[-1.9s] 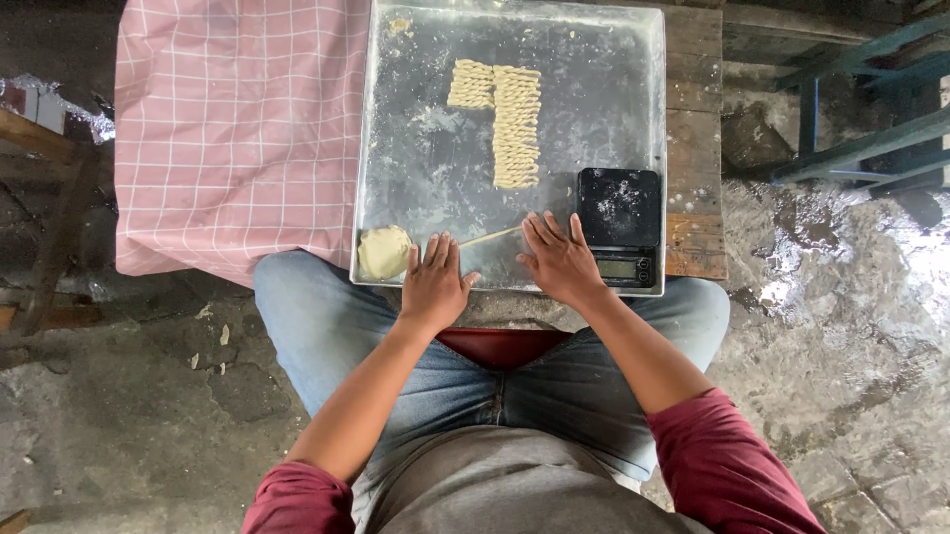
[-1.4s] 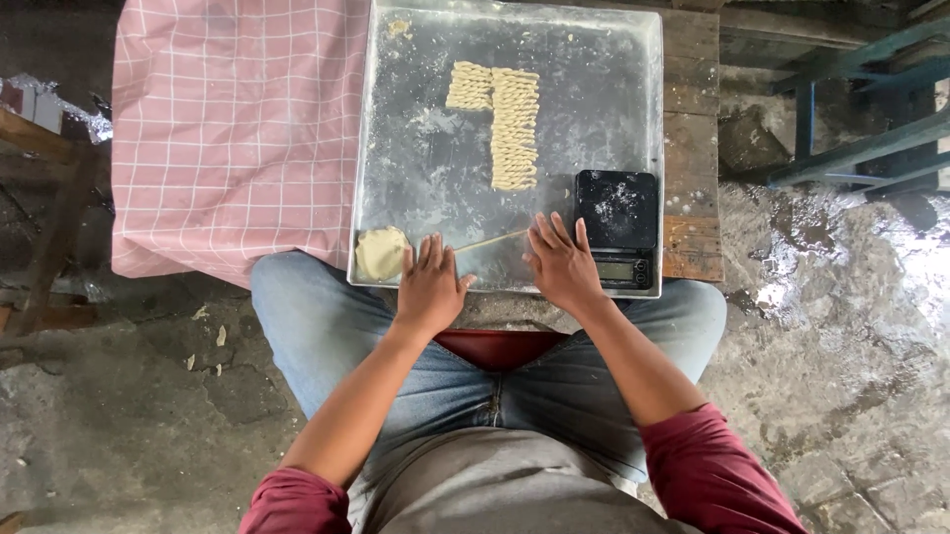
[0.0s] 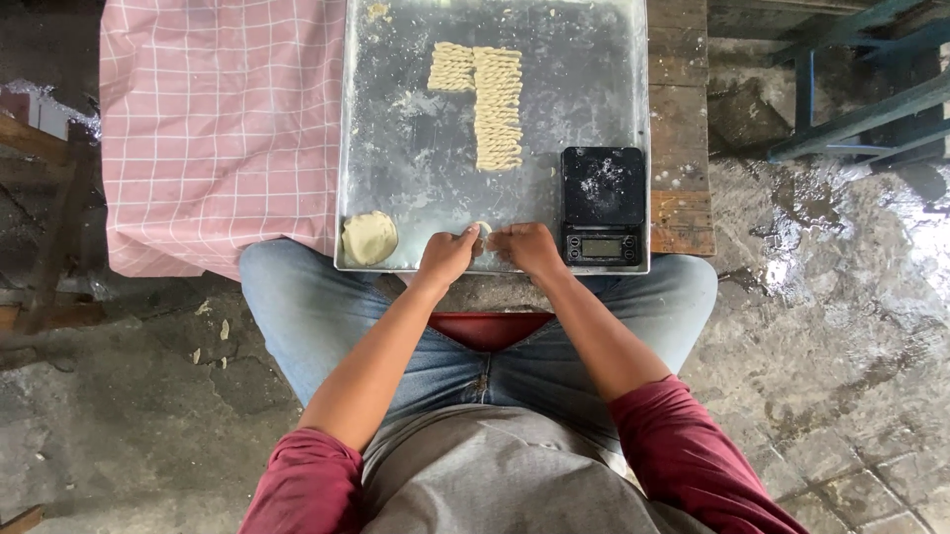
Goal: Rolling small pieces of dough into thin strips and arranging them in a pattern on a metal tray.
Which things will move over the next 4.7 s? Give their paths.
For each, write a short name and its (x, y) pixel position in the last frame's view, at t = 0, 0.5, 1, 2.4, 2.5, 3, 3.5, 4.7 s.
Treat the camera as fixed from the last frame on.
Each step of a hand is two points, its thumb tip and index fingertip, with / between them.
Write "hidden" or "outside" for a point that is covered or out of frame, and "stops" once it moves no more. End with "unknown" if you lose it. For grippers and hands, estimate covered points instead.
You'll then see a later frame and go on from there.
thin dough strip: (484, 225) (486, 229) (487, 242) (484, 246) (483, 247) (486, 250) (478, 252) (476, 246)
left hand: (479, 231)/(467, 256) (481, 232)/(476, 260) (483, 228)/(480, 232) (466, 251)/(467, 245) (466, 252)/(466, 245) (467, 255)/(467, 257) (463, 260)/(461, 260) (457, 251)/(461, 247)
right hand: (491, 236)/(490, 242) (486, 251)/(488, 243) (495, 248)/(499, 243) (505, 245)/(515, 250) (502, 242)/(508, 240) (494, 254)/(494, 250) stops

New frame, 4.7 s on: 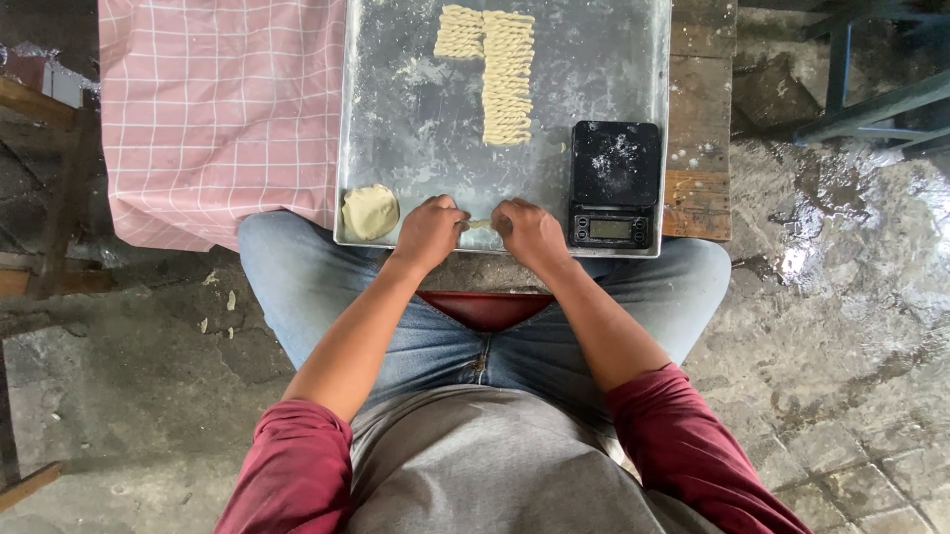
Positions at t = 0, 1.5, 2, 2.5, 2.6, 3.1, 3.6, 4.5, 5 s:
thin dough strip: (478, 223) (478, 222) (479, 193) (462, 65) stops
left hand: (459, 227)/(463, 223) (455, 227)/(455, 224) (456, 196)/(458, 193) (442, 72)/(443, 68) (439, 71)/(440, 66) (436, 63)/(437, 53) (431, 84)/(428, 76) (406, 213)/(389, 189) (393, 201)/(391, 187)
right hand: (498, 224)/(496, 224) (499, 218)/(495, 221) (497, 196)/(497, 192) (487, 73)/(485, 71) (483, 69)/(482, 68) (485, 63)/(482, 64) (474, 106)/(473, 108) (471, 252)/(476, 255) (474, 254)/(479, 256)

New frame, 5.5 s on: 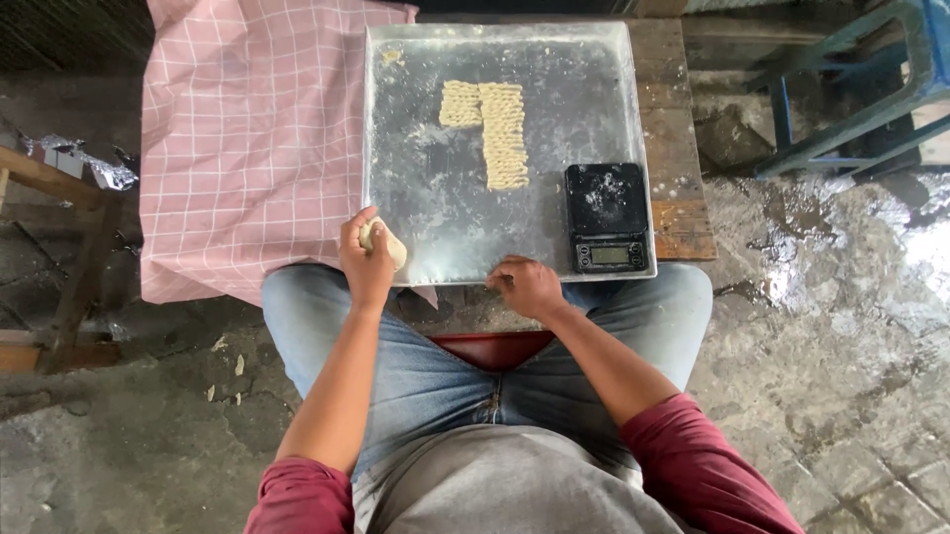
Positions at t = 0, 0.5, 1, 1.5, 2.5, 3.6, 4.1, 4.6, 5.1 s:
large dough lump: (382, 242) (408, 240) (417, 243) (401, 230) (403, 245) (415, 256) (414, 249) (406, 250) (403, 248)
small dough piece: hidden hidden hidden hidden hidden hidden (485, 260) (518, 269) (530, 246)
left hand: (376, 228)/(375, 210) (425, 232)/(406, 231) (438, 250)/(424, 246) (432, 229)/(403, 224) (419, 248)/(410, 239) (420, 260)/(420, 248) (438, 253)/(414, 246) (406, 238)/(396, 200) (412, 230)/(405, 224)
right hand: (494, 277)/(492, 282) (491, 280)/(493, 283) (489, 281)/(493, 283) (488, 281)/(492, 281) (489, 277)/(490, 280) (422, 253)/(421, 244) (483, 269)/(485, 261) (517, 266)/(513, 256) (533, 250)/(526, 235)

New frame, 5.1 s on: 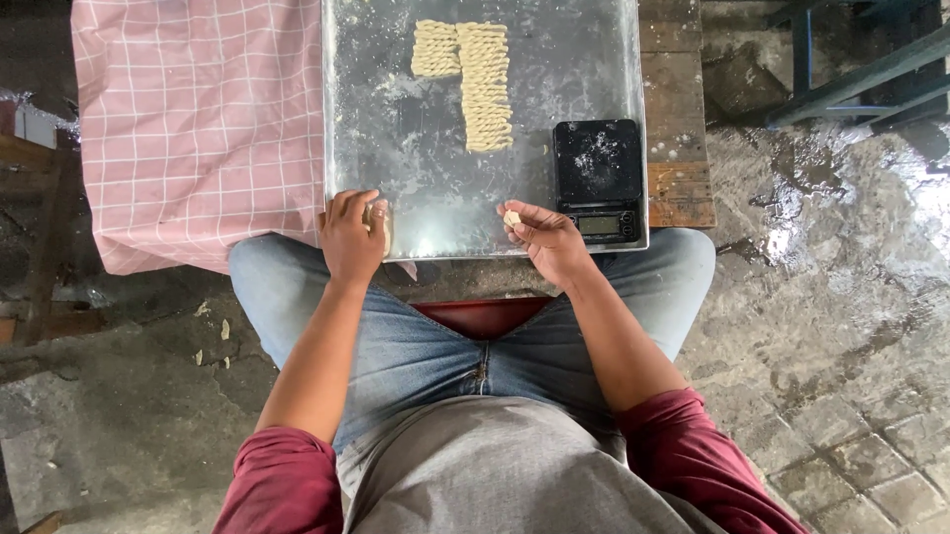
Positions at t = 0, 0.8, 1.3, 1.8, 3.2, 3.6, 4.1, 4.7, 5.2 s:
small dough piece: (512, 218) (460, 223) (396, 217) hidden (475, 257) (481, 254) (475, 265) (605, 167) (600, 173)
left hand: (383, 201)/(376, 194) (392, 222)/(376, 205) (388, 230)/(384, 215) (391, 227)/(379, 199) (469, 262)/(468, 255) (472, 261)/(477, 245) (474, 268)/(474, 262) (371, 219)/(372, 211) (370, 213)/(374, 199)
right hand: (515, 223)/(508, 205) (460, 239)/(457, 219) (382, 224)/(389, 215) (463, 235)/(451, 232) (479, 258)/(476, 252) (480, 252)/(481, 251) (478, 259)/(476, 259) (609, 170)/(606, 164) (667, 169)/(663, 165)

